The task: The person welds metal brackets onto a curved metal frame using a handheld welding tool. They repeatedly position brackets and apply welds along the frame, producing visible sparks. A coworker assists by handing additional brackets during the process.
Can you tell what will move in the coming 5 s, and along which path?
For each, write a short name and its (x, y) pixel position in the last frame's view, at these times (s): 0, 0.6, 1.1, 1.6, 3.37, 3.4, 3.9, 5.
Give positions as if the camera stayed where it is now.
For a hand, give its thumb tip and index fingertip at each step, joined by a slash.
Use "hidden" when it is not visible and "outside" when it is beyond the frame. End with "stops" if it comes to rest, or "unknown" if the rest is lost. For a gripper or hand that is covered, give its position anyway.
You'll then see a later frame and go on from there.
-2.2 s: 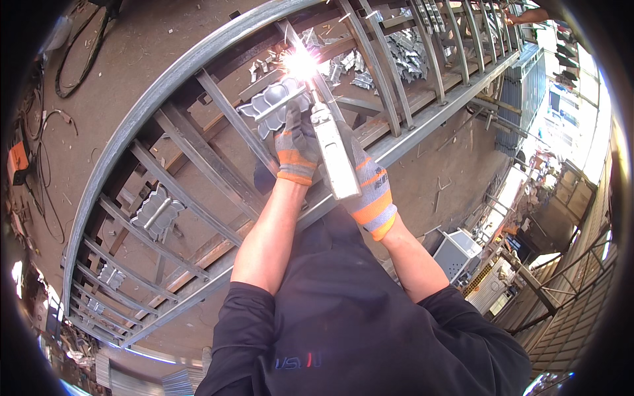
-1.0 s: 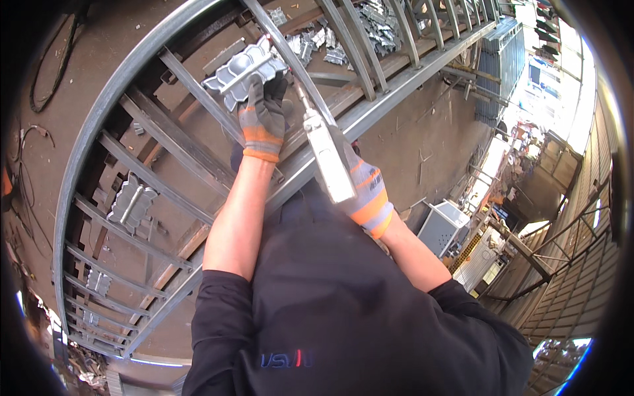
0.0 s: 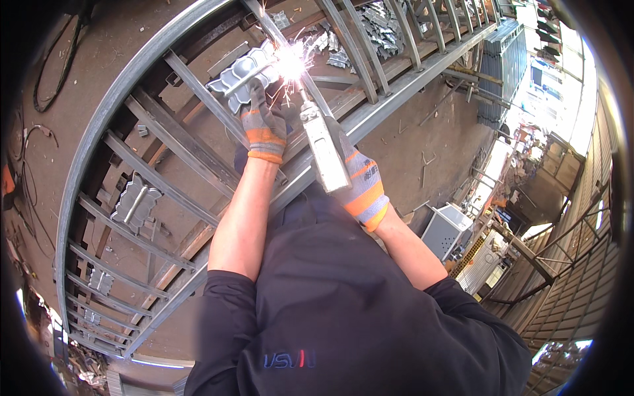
silver handheld welding gun: (324, 147) (325, 148) (324, 147) (332, 165) (314, 129) (314, 127) (293, 123) (280, 138)
left hand: (255, 83)/(259, 77) (255, 80)/(265, 81) (258, 81)/(262, 82) (261, 127)/(257, 113) (212, 105)/(215, 103) (212, 105)/(216, 102) (237, 126)/(230, 114) (222, 125)/(221, 118)
right hand: (320, 173)/(322, 148) (323, 171)/(322, 151) (323, 171)/(322, 148) (331, 184)/(329, 150) (320, 157)/(309, 114) (319, 157)/(308, 111) (298, 152)/(282, 101) (296, 158)/(274, 124)

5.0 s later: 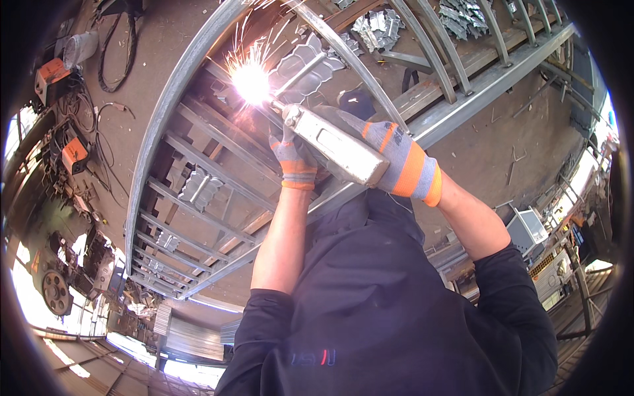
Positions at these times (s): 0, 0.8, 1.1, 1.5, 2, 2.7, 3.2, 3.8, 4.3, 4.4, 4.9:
silver handheld welding gun: (334, 144) (334, 144) (358, 148) (384, 164) (398, 155) (375, 150) stops
left hand: (284, 117)/(284, 107) (284, 118)/(285, 109) (288, 113)/(288, 105) (304, 136)/(315, 131) (283, 111)/(295, 120) (297, 131)/(314, 132) (298, 130)/(317, 130) (298, 129)/(314, 127) (300, 131)/(315, 134) (301, 131)/(315, 135) (299, 131)/(312, 127)
right hand: (349, 165)/(327, 129) (346, 169)/(326, 123) (364, 171)/(347, 123) (389, 190)/(374, 144) (397, 187)/(388, 132) (385, 179)/(362, 139) (382, 176)/(359, 139) (379, 180)/(356, 137) stops

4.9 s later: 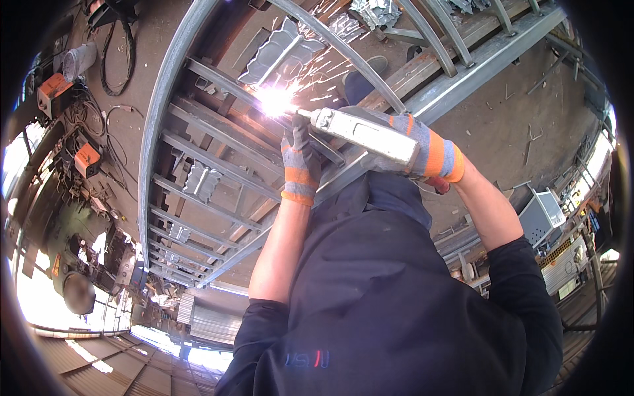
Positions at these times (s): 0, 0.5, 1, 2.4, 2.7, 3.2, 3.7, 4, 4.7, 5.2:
silver handheld welding gun: (364, 135) (364, 135) (363, 135) (363, 129) (365, 131) (365, 131) (447, 137) (574, 148) hidden hidden
left hand: (291, 116)/(306, 111) (293, 116)/(308, 117) (292, 115)/(307, 117) (291, 114)/(307, 113) (293, 114)/(304, 112) (293, 113)/(306, 112) (303, 149)/(290, 132) (360, 92)/(336, 68) outside outside
right hand: (373, 165)/(348, 117) (372, 165)/(352, 121) (371, 163)/(351, 122) (372, 161)/(352, 127) (372, 161)/(354, 128) (374, 166)/(351, 122) (442, 170)/(434, 124) (540, 171)/(549, 131) unknown

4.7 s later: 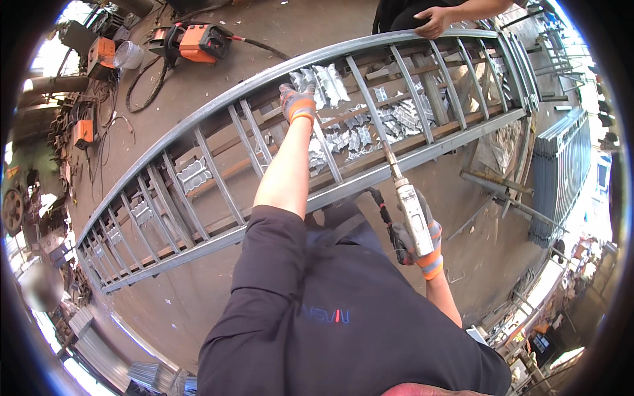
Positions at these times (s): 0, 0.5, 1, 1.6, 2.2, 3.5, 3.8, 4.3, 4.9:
silver handheld welding gun: (413, 216) (401, 221) (354, 195) (341, 165) (316, 165) (302, 161) (301, 164) (303, 168) (303, 169)
butterfly-shaped metal bracket: (302, 85) (278, 107) (296, 136) (289, 133) stops
left hand: (313, 85)/(288, 87) (270, 106)/(267, 107) (294, 143)/(299, 140) (291, 141)/(298, 136) (287, 148)/(299, 150) (300, 146)/(311, 149) (301, 146)/(312, 148) stops
right hand: (397, 227)/(410, 195) (380, 229)/(397, 193) (342, 211)/(337, 182) (332, 185)/(328, 157) (318, 185)/(309, 160) (304, 177)/(294, 155) (299, 179)/(293, 158) (303, 185)/(296, 164) (301, 186)/(296, 163)

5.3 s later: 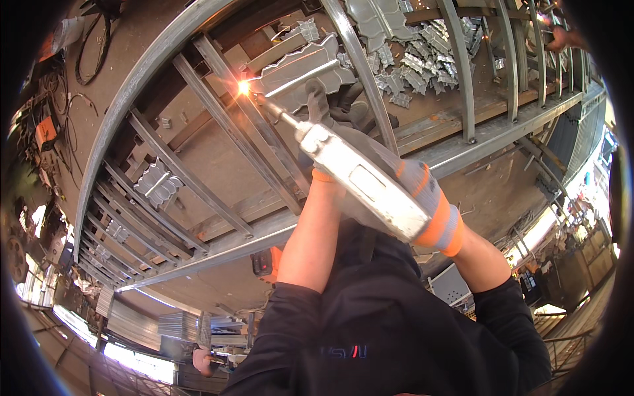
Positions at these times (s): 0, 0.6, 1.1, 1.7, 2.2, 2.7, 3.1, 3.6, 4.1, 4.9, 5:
silver handheld welding gun: (364, 180) (383, 197) (376, 193) (375, 194) (375, 196) (373, 195) (410, 194) (376, 156) (364, 147) stops
left hand: (324, 96)/(342, 94) (329, 83)/(335, 77) (329, 83)/(332, 75) (332, 81)/(335, 73) (330, 81)/(333, 75) (333, 81)/(334, 77) (334, 76)/(336, 70) (351, 79)/(357, 80) (348, 81)/(357, 84) stops
right hand: (373, 208)/(356, 176) (383, 224)/(371, 196) (375, 223)/(359, 191) (375, 232)/(359, 187) (368, 229)/(355, 191) (369, 229)/(355, 189) (399, 214)/(402, 177) (362, 179)/(374, 151) (352, 170)/(359, 156) (348, 174)/(354, 158) (348, 175)/(354, 160)

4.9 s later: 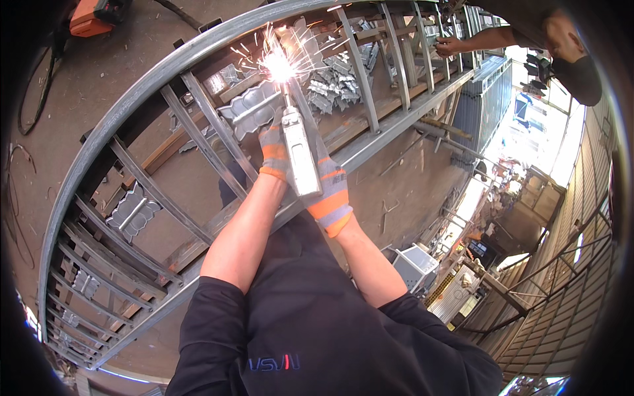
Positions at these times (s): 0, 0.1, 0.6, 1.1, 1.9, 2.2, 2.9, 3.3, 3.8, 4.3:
silver handheld welding gun: (299, 151) (299, 152) (300, 151) (301, 151) (315, 184) (312, 179) (311, 180) (312, 180) (311, 180) (316, 187)
left hand: (280, 108)/(286, 112) (280, 109)/(286, 112) (278, 108)/(285, 111) (279, 108)/(286, 113) (287, 135)/(298, 132) (287, 139)/(309, 138) (288, 139)/(310, 135) (287, 140)/(311, 137) (288, 139)/(309, 135) (292, 143)/(308, 140)
right hand: (295, 173)/(296, 161) (295, 174)/(297, 162) (297, 175)/(299, 164) (295, 173)/(298, 161) (311, 202)/(316, 180) (307, 195)/(311, 178) (307, 195)/(310, 178) (307, 196)/(311, 180) (306, 197)/(309, 181) (310, 200)/(314, 182)

